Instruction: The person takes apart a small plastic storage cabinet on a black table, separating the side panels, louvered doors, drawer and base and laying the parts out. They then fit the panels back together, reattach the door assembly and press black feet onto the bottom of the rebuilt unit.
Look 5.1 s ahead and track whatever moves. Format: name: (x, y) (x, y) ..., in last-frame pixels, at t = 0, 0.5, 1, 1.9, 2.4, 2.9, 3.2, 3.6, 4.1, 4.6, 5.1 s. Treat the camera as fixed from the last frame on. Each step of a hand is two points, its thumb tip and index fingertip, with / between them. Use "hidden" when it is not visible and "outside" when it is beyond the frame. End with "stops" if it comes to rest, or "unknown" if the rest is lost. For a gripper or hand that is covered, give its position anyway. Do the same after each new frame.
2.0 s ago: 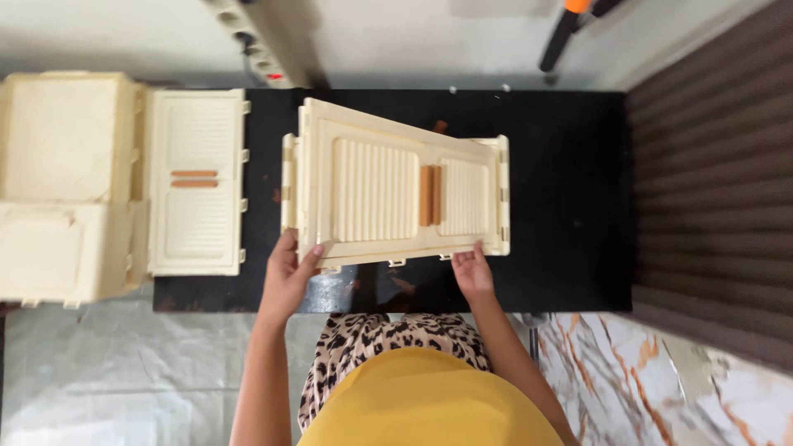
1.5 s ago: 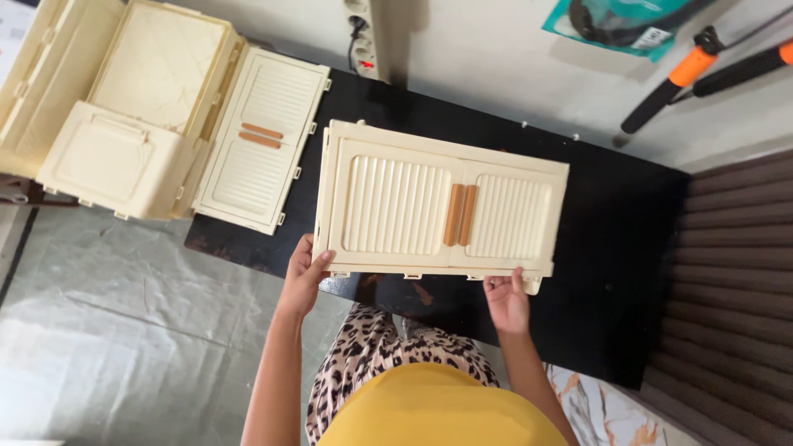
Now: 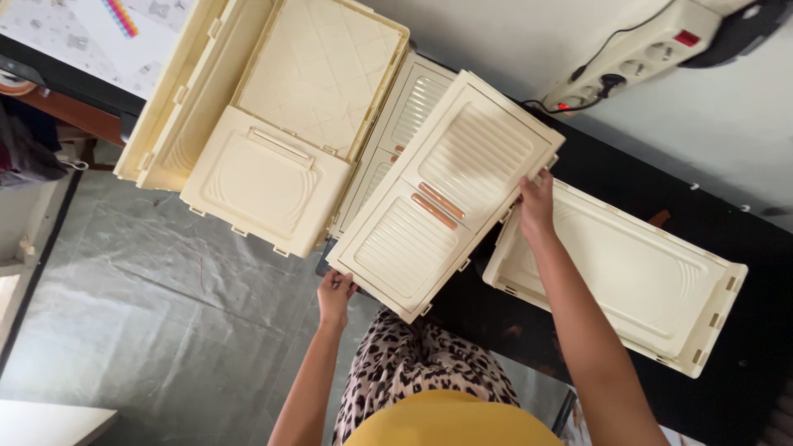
cream louvered door panel with brown handles: (442, 201) (420, 172) (416, 166) stops
cream panel with embossed oval: (616, 275) (616, 275) (616, 275) (616, 275) (616, 275) (616, 275) (616, 275) (616, 275) (615, 274) (597, 272) (595, 282)
cream plastic base tray: (616, 279) (616, 279) (616, 279) (616, 279) (616, 279) (616, 279) (616, 279) (616, 279) (533, 256) (521, 261) (522, 271)
left hand: (353, 261)/(349, 252) (360, 251)/(329, 240) (357, 241)/(329, 236) (346, 248)/(327, 240) (371, 255)/(352, 233) (482, 272)/(481, 250) (512, 263)/(497, 238) (513, 244)/(485, 222) (605, 220)/(609, 188) (620, 217)/(603, 212) (612, 222)/(596, 218)
right hand: (518, 159)/(530, 146) (475, 117)/(481, 98) (467, 116)/(468, 108) (466, 139)/(472, 127) (498, 210)/(490, 200) (591, 327)/(585, 317) (637, 354)/(631, 345) (630, 324)/(615, 320) (600, 316)/(584, 315) (590, 320)/(587, 315) (600, 334)/(601, 328)

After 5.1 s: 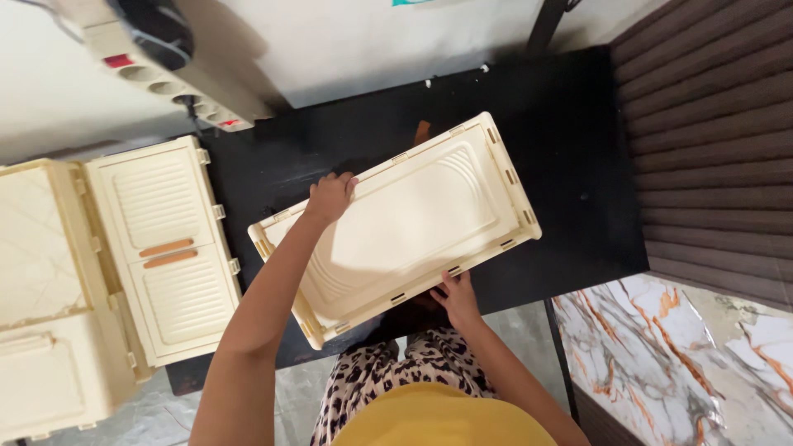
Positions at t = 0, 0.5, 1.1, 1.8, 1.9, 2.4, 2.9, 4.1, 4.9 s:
cream panel with embossed oval: (396, 227) (405, 214) (396, 206) (394, 214) (396, 215) (396, 212) (386, 209) (381, 210) (388, 220)
cream plastic base tray: (396, 230) (408, 219) (395, 211) (393, 219) (394, 221) (392, 216) (380, 211) stops
left hand: (364, 171)/(359, 172) (338, 192)/(338, 184) (340, 222)/(347, 220) (372, 244)/(385, 250) (378, 248)/(393, 256) (396, 262)/(411, 268) (391, 260)/(412, 266) (289, 288)/(287, 289) (290, 257)/(277, 241)
right hand: (440, 262)/(449, 251) (463, 218)/(471, 198) (441, 158)/(445, 141) (403, 140)/(398, 122) (392, 144)/(385, 128) (354, 159)/(337, 149) (341, 162)/(325, 152) (349, 180)/(349, 156) (351, 197)/(353, 174)

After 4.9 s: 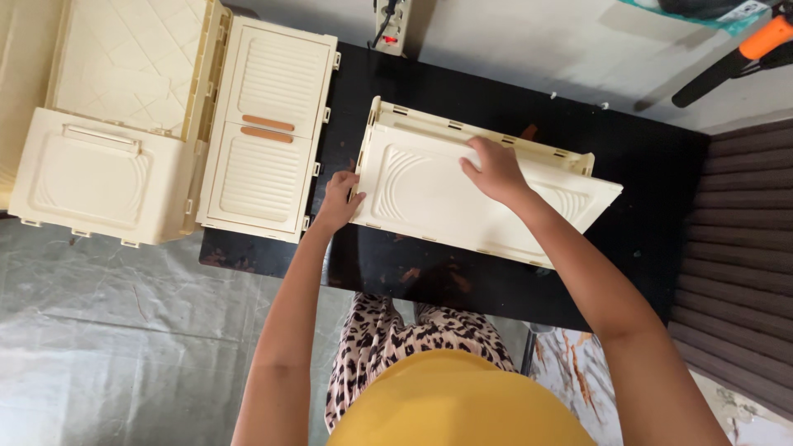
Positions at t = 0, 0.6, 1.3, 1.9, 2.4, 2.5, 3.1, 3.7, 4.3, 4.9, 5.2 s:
cream panel with embossed oval: (481, 192) (474, 187) (470, 184) (473, 185) (467, 183) (467, 184) (471, 186) (461, 194) (453, 191) (446, 189) (446, 188)
left hand: (369, 187)/(365, 167) (371, 190)/(371, 171) (372, 224)/(355, 185) (370, 228)/(356, 189) (370, 226)/(355, 186) (368, 226)/(353, 187) (370, 199)/(364, 176) (363, 200)/(355, 187) (355, 197)/(349, 186) stops
right hand: (457, 158)/(466, 140) (358, 191)/(340, 167) (364, 201)/(356, 182) (371, 230)/(361, 194) (372, 234)/(361, 194) (371, 230)/(360, 190) (365, 223)/(353, 184) (471, 277)/(487, 250) (481, 285)/(501, 251) (484, 277)/(499, 249) (484, 275)/(500, 248)

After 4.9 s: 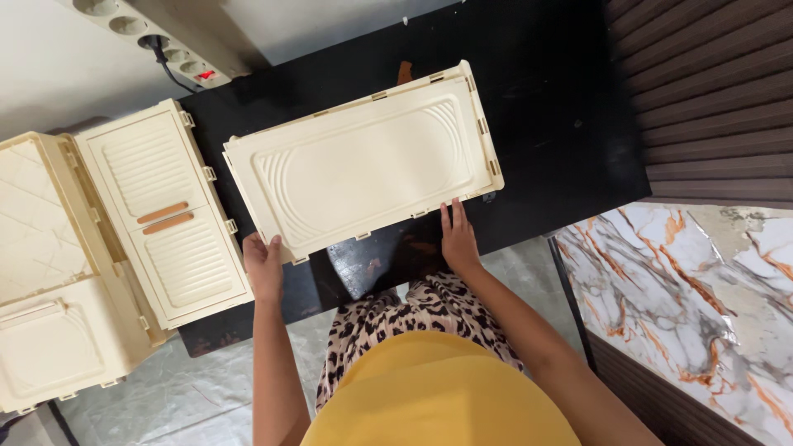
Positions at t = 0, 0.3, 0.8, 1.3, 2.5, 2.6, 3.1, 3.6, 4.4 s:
cream panel with embossed oval: (359, 167) (356, 168) (363, 157) (361, 129) (274, 205) (251, 226) (133, 276) (85, 251) (25, 280)
left hand: (277, 227)/(266, 224) (269, 225)/(258, 221) (276, 216)/(262, 207) (268, 230)/(253, 218) (272, 308)/(269, 291) (249, 329)/(246, 313) (175, 388)/(168, 375) (135, 371)/(132, 358) (61, 389)/(60, 378)
right hand: (444, 226)/(441, 193) (443, 224)/(440, 193) (444, 228)/(438, 193) (434, 226)/(419, 219) (338, 279)/(325, 257) (326, 297)/(312, 275) (261, 326)/(253, 305) (212, 306)/(204, 282) (134, 321)/(139, 302)

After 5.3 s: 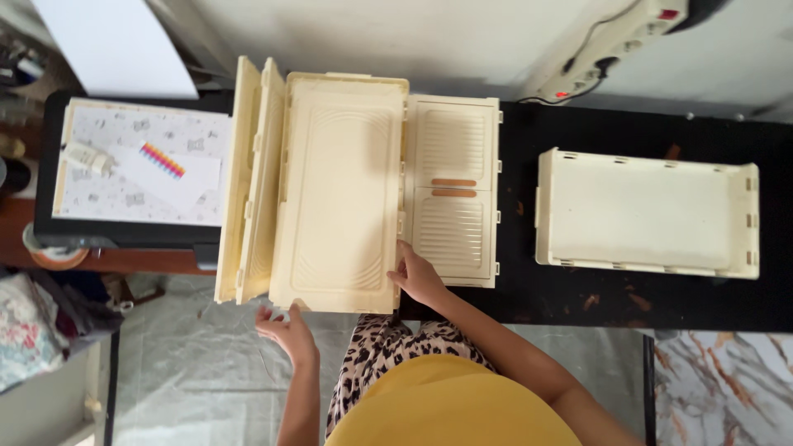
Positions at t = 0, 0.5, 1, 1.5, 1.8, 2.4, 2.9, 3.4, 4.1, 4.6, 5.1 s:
cream plastic base tray: (647, 213) (647, 213) (647, 213) (647, 213) (647, 213) (637, 215) (647, 212) (702, 203) (751, 188) (717, 165) (698, 173)
black caster wheel: hidden hidden hidden hidden hidden hidden hidden hidden (632, 118) (596, 155) (586, 200)
left hand: (294, 300)/(263, 302) (370, 262)/(360, 243) (481, 281)/(487, 270) (555, 277)/(559, 267) (528, 267)/(529, 256) (543, 275)/(556, 258) (548, 269)/(555, 263) (615, 252)/(626, 238) (694, 240)/(707, 241) (626, 185)/(597, 143) (629, 184)/(620, 177)
right hand: (388, 274)/(399, 239) (433, 277)/(443, 252) (521, 310)/(525, 295) (641, 333)/(645, 320) (672, 299)/(676, 291) (631, 286)/(635, 273) (639, 279)/(645, 270) (657, 261)/(668, 243) (755, 224)/(778, 210) (763, 207)/(776, 186) (730, 188)/(738, 169)

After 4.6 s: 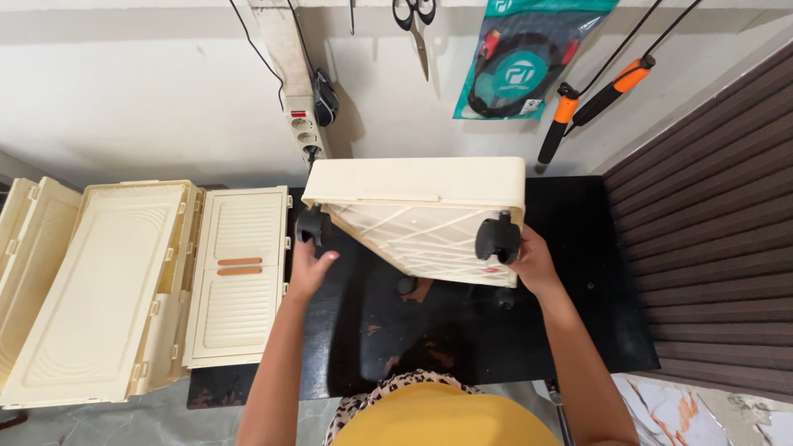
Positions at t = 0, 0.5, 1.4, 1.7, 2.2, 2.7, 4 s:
cream plastic base tray: (419, 223) (423, 231) (415, 214) (398, 215) (428, 212) (417, 213) (361, 207)
black caster wheel: (312, 227) (334, 268) (398, 312) (399, 318) (431, 334) (441, 324) (431, 301)
left hand: (337, 250)/(313, 217) (354, 248)/(346, 243) (385, 284)/(371, 280) (394, 307)/(379, 292) (386, 368)/(418, 293) (402, 373)/(430, 293) (390, 312)/(390, 290)
right hand: (495, 254)/(497, 235) (480, 241)/(482, 223) (417, 311)/(416, 273) (373, 330)/(379, 298) (414, 340)/(423, 325) (429, 356)/(437, 290) (433, 318)/(449, 269)

